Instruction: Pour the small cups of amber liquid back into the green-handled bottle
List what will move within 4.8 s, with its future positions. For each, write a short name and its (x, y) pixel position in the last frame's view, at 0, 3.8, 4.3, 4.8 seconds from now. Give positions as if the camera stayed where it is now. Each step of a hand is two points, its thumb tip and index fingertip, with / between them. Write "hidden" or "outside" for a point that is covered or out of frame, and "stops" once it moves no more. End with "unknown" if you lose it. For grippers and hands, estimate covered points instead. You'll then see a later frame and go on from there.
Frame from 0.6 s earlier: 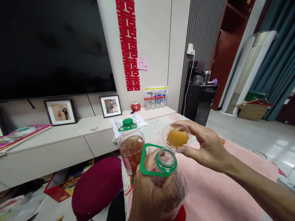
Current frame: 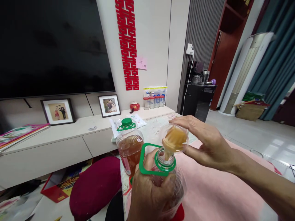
small clear plastic cup: hidden (215, 140) (216, 145) (190, 137)
right hand: (182, 141)/(171, 125) (219, 134)/(222, 134) (217, 138)/(218, 137) (187, 145)/(187, 124)

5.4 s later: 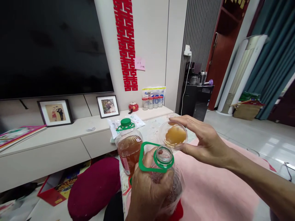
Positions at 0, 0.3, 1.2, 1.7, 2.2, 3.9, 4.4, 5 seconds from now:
small clear plastic cup: (175, 134) (172, 136) (168, 139) (166, 142) (182, 123) hidden hidden hidden
small clear plastic cup: hidden hidden hidden hidden hidden hidden (201, 139) (190, 133)
left hand: (168, 165)/(167, 156) (169, 165)/(168, 157) (169, 163)/(168, 159) (169, 162)/(167, 159) (165, 162)/(156, 150) unknown
right hand: (176, 142)/(170, 121) (179, 138)/(168, 122) (177, 136)/(162, 129) (174, 141)/(155, 137) (178, 128)/(182, 111) unknown

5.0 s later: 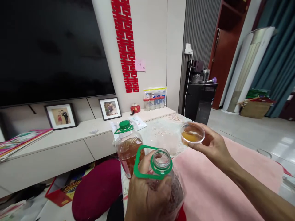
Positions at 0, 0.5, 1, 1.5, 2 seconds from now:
small clear plastic cup: (192, 134) (175, 137) (170, 139) (168, 141) (166, 143)
left hand: (167, 165)/(162, 158) (166, 173)/(166, 160) (168, 172)/(166, 156) (168, 172)/(165, 153) (168, 171)/(168, 159)
right hand: (187, 142)/(189, 123) (172, 146)/(170, 123) (179, 142)/(165, 125) (178, 141)/(163, 126) (175, 140)/(160, 130)

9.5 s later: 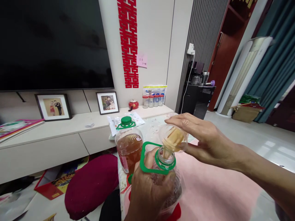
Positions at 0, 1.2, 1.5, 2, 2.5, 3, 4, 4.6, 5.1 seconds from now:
small clear plastic cup: (173, 138) (167, 139) (165, 139) (169, 133) (178, 124) (174, 135) hidden hidden hidden
left hand: (170, 165)/(168, 155) (168, 168)/(165, 158) (170, 169)/(165, 152) (168, 166)/(163, 152) (163, 161)/(160, 149) (163, 164)/(158, 151) (171, 168)/(164, 155) (118, 178)/(119, 170) (130, 184)/(130, 186)
right hand: (182, 138)/(166, 125) (172, 142)/(155, 136) (174, 141)/(154, 137) (176, 139)/(161, 120) (173, 125)/(175, 118) (171, 132)/(173, 126) (185, 161)/(179, 145) (191, 179)/(186, 166) (191, 188)/(186, 181)

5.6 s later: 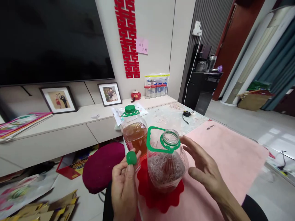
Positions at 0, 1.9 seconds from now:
open green-handled plastic bottle: (167, 161) (204, 146)
small green bottle cap: (132, 158) (181, 136)
left hand: (130, 163)/(128, 164) (181, 138)/(178, 141)
right hand: (188, 169)/(184, 139) (212, 162)/(206, 133)

